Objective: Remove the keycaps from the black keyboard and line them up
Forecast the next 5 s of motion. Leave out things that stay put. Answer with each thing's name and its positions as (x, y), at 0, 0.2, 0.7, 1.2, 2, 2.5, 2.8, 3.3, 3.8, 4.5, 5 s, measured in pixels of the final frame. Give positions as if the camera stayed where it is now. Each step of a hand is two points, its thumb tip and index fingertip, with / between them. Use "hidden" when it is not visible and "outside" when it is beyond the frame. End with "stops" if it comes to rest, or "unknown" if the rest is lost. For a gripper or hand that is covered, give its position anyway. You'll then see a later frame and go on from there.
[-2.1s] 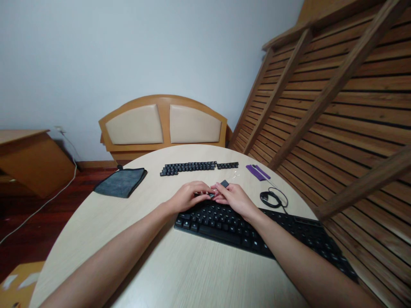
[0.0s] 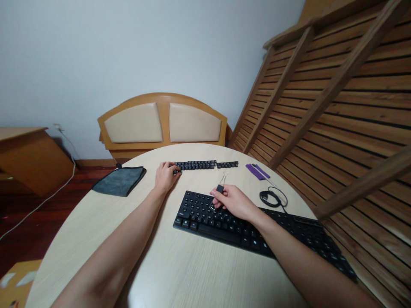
wire keycap puller: (220, 189) (219, 191) (224, 194) (220, 199) (215, 200) (216, 200) (216, 200) (221, 193) (221, 189) stops
left hand: (180, 173)/(180, 171) (180, 172)/(180, 170) (180, 172)/(180, 168) (210, 207)/(213, 199) (204, 212)/(210, 200) (209, 214)/(213, 207) (216, 224)/(213, 209) (213, 211)/(212, 206) (211, 206)/(210, 202) (210, 207)/(215, 203) (210, 203)/(215, 199)
right hand: (211, 192)/(212, 198) (211, 193)/(212, 201) (216, 198)/(219, 207) (212, 204)/(216, 214) (209, 208)/(223, 213) (210, 206)/(221, 214) (211, 206)/(220, 214) (213, 197)/(213, 206) (211, 193)/(211, 203) (210, 192)/(207, 199) (210, 192)/(212, 203)

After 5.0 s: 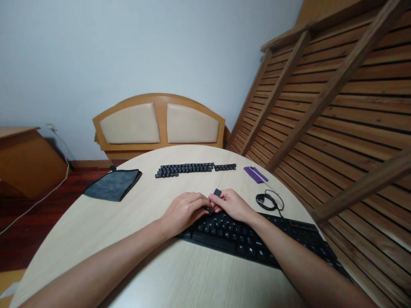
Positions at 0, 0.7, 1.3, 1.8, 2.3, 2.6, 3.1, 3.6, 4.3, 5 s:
wire keycap puller: (217, 193) (217, 193) (217, 196) (222, 204) (221, 209) (220, 210) (220, 212) (224, 201) (228, 191) (227, 192)
black keycap: (209, 209) (178, 175) (177, 175) (178, 175) stops
black keycap: hidden hidden hidden hidden hidden hidden hidden (217, 215) (215, 205) (215, 205)
left hand: (207, 209)/(212, 204) (181, 176)/(183, 174) (179, 176)/(181, 173) (190, 179)/(191, 176) (215, 211)/(216, 208) (214, 211)/(215, 208) (213, 210)/(214, 211) (213, 209)/(216, 211) (216, 209)/(216, 205) (215, 209)/(217, 204)
right hand: (207, 197)/(209, 208) (208, 196)/(208, 205) (207, 199)/(208, 207) (215, 209)/(223, 222) (215, 213)/(230, 225) (213, 215)/(226, 227) (212, 217)/(226, 228) (214, 206)/(217, 218) (217, 192)/(214, 200) (216, 193)/(214, 202)

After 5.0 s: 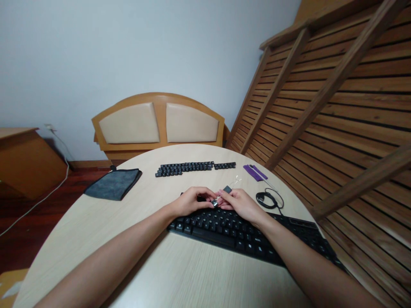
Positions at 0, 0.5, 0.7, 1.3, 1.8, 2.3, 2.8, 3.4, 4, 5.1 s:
wire keycap puller: (227, 190) (227, 190) (226, 190) (227, 189) (227, 188) (226, 189) (227, 190) (231, 196) (227, 206) (223, 195)
black keycap: (215, 203) (214, 203) (215, 204) (188, 171) (181, 173) (180, 173) (180, 173) (184, 173) stops
left hand: (215, 206)/(217, 201) (215, 207)/(219, 203) (216, 209)/(220, 204) (191, 172)/(192, 169) (185, 173)/(186, 172) (184, 173)/(185, 171) (183, 173)/(184, 171) (206, 190)/(210, 186) (211, 218)/(221, 207) (206, 218)/(213, 201)
right hand: (216, 191)/(214, 200) (216, 191)/(212, 199) (216, 193)/(214, 203) (216, 189)/(216, 202) (216, 189)/(216, 203) (216, 190)/(216, 202) (215, 192)/(215, 203) (221, 198)/(222, 204) (216, 211)/(219, 219) (212, 195)/(214, 207)

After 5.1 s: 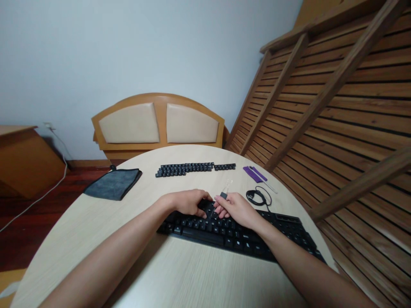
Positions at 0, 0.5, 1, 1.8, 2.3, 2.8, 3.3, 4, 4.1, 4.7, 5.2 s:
wire keycap puller: (223, 196) (233, 186) (233, 185) (232, 186) (232, 185) (230, 188) (230, 188) (229, 189) (229, 190) (227, 191) (223, 196)
black keycap: (215, 210) (217, 196) (216, 195) (216, 194) (218, 194) (218, 195) (197, 168) (187, 173) stops
left hand: (206, 219)/(213, 202) (220, 201)/(214, 196) (219, 200)/(214, 195) (216, 197)/(217, 191) (217, 196)/(220, 191) (218, 198)/(219, 194) (199, 170)/(199, 166) (189, 174)/(190, 173) (189, 175)/(190, 173) (188, 175)/(189, 173) (194, 174)/(193, 170)
right hand: (213, 197)/(214, 208) (223, 184)/(219, 191) (224, 183)/(218, 189) (222, 184)/(215, 189) (223, 183)/(217, 189) (221, 185)/(214, 191) (221, 185)/(217, 193) (220, 187)/(216, 196) (220, 187)/(216, 196) (218, 190)/(216, 200) (216, 200)/(225, 212)

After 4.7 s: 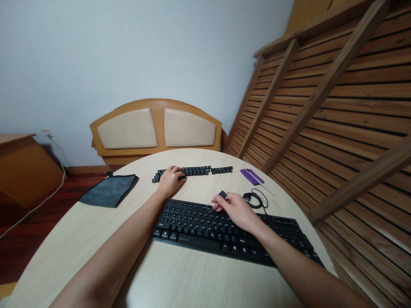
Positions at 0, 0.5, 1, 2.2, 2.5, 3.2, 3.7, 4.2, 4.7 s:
black keyboard: (229, 234) (229, 234) (228, 235) (215, 236) stops
wire keycap puller: (222, 195) (219, 200) (215, 203) (194, 213) (196, 214) (196, 213) (191, 207) stops
left hand: (185, 179)/(186, 177) (190, 178)/(189, 174) (215, 203)/(217, 204) (195, 215)/(193, 216) (197, 217)/(197, 217) (199, 218)/(193, 224) (196, 211)/(190, 215) stops
right hand: (213, 194)/(212, 204) (212, 204)/(222, 216) (209, 209)/(218, 217) (207, 227)/(202, 218) (206, 234)/(205, 231) (201, 236)/(201, 231) (200, 232)/(199, 224) (199, 229)/(198, 216) (198, 228)/(195, 222)

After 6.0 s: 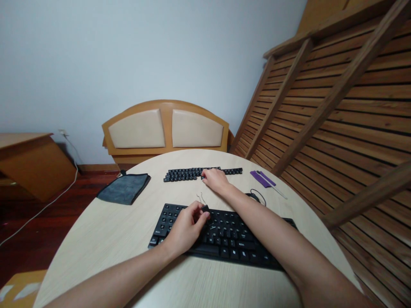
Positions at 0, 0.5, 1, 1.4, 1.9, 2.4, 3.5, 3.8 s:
black keyboard: (225, 238) (225, 238) (225, 238) (225, 238) (222, 236) (216, 233) stops
wire keycap puller: (205, 209) (205, 209) (205, 209) (205, 208) (203, 205) (206, 209) (210, 214) (206, 225)
left hand: (209, 212)/(207, 216) (209, 213)/(207, 216) (209, 213)/(207, 217) (208, 213)/(206, 216) (207, 208)/(205, 212) (209, 214)/(207, 218) (212, 218)/(209, 225) (212, 229)/(208, 234)
right hand: (204, 179)/(203, 176) (202, 178)/(199, 175) (202, 178)/(199, 175) (213, 194)/(212, 193) (223, 214)/(219, 212) (217, 213)/(214, 210) (217, 237)/(215, 228) (217, 237)/(215, 229)

